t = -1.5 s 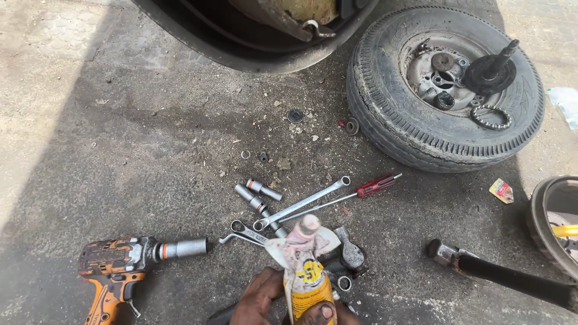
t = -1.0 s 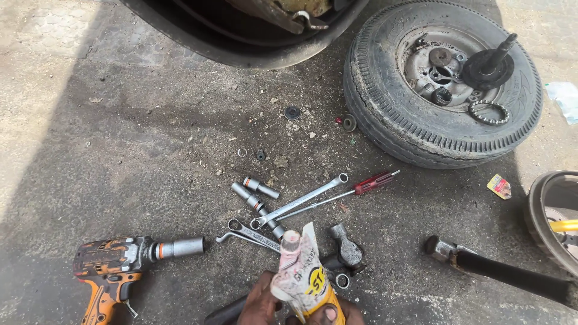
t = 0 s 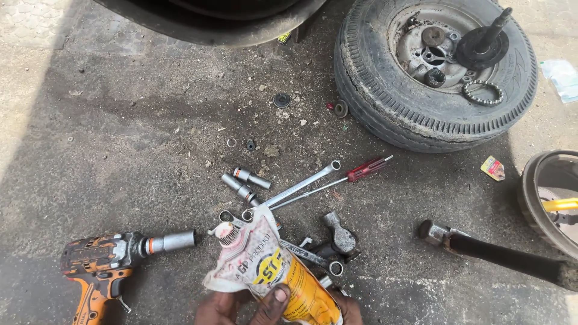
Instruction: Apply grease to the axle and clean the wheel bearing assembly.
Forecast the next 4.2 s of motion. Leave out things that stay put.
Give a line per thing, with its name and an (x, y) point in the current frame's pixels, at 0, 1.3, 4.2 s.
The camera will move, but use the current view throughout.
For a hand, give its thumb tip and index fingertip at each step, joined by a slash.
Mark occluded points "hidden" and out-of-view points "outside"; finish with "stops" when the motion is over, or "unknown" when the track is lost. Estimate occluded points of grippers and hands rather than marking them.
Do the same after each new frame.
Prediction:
yellow and white grease pouch: (274, 271) (312, 287) (356, 298)
small white screw cap: (226, 234) (267, 261) (262, 247)
left hand: (274, 282)/(254, 250) (262, 290)/(239, 233) (252, 236)/(263, 254)
right hand: (312, 309)/(309, 283) (323, 299)/(337, 267) (373, 318)/(382, 290)

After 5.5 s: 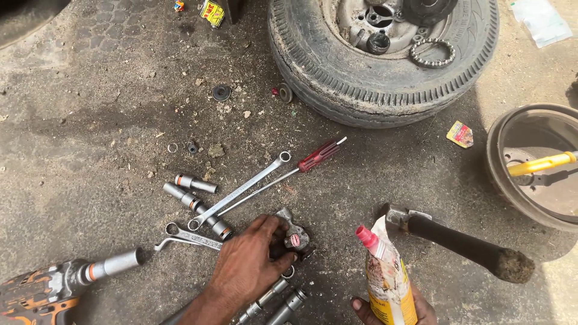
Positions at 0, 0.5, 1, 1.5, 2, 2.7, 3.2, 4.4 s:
yellow and white grease pouch: (390, 287) (399, 324) outside hidden hidden hidden hidden hidden
small white screw cap: (294, 240) hidden hidden hidden hidden outside stops
left hand: (289, 258)/(280, 228) outside/(327, 268) outside/(17, 289) outside outside outside outside outside

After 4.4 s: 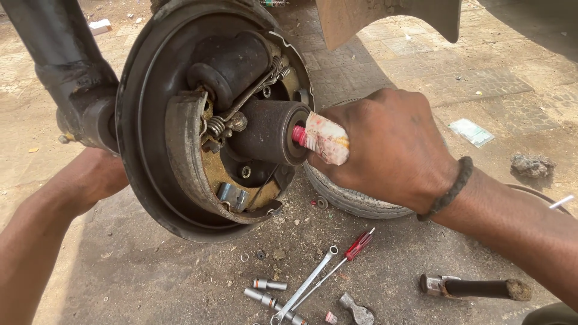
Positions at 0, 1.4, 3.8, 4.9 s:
yellow and white grease pouch: (331, 141) (328, 137) (478, 151) (367, 163)
left hand: (160, 155)/(158, 166) (169, 159)/(173, 172) unknown
right hand: (317, 155)/(322, 126) (305, 167)/(334, 160) (438, 176)/(429, 140) (345, 189)/(343, 129)

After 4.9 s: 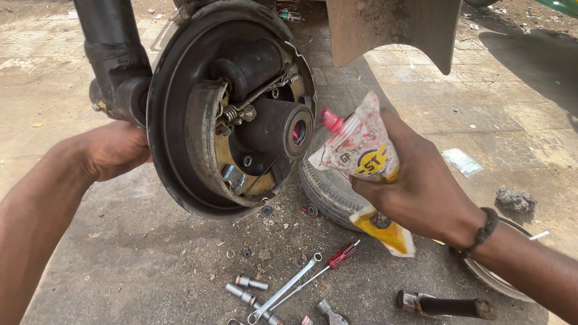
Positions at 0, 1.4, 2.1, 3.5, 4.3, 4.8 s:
yellow and white grease pouch: (370, 166) (331, 151) (329, 153) (365, 176) (334, 222) (349, 225)
left hand: (186, 133)/(196, 144) (193, 132)/(207, 136) (194, 134)/(205, 139) (191, 134)/(205, 139) (194, 141)/(209, 143) (190, 136)/(193, 143)
right hand: (347, 188)/(351, 133) (328, 144)/(335, 116) (318, 157)/(340, 131) (376, 192)/(366, 148) (343, 227)/(324, 136) (337, 242)/(314, 138)

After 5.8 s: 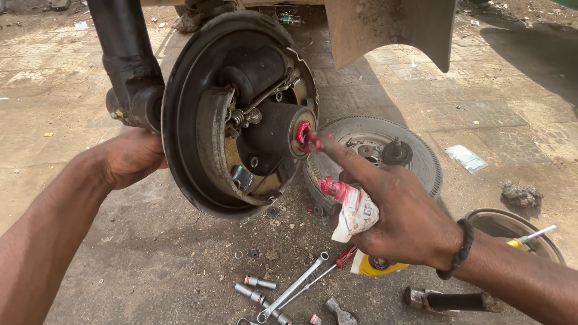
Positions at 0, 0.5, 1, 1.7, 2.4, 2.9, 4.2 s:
yellow and white grease pouch: (359, 217) (348, 214) (349, 214) (355, 240) (348, 220) (337, 221) outside
left hand: (199, 139)/(211, 143) (202, 141)/(209, 149) (203, 142)/(212, 147) (195, 142)/(208, 147) (196, 144)/(206, 150) (195, 145)/(205, 150) outside/(271, 319)
right hand: (361, 229)/(323, 134) (349, 230)/(323, 135) (352, 222)/(326, 130) (342, 244)/(317, 158) (368, 227)/(324, 143) (348, 236)/(317, 139) outside/(312, 294)

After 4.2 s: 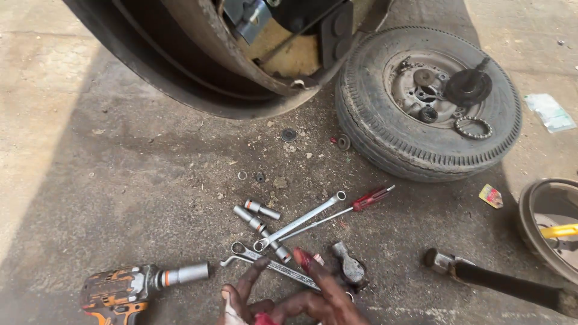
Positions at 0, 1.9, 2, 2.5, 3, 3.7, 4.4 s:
yellow and white grease pouch: (242, 316) hidden outside outside outside outside outside
small white screw cap: (318, 259) (318, 259) (318, 259) (309, 251) (291, 302) (245, 312) (238, 318)
dark grey cotton rag wad: hidden (314, 315) (344, 308) (327, 312) (306, 317) outside outside
right hand: outside/(307, 254) (309, 299)/(307, 297) (324, 290)/(326, 293) (323, 255)/(306, 244) (290, 307)/(290, 298) (312, 311)/(299, 288) (312, 324)/(304, 285)

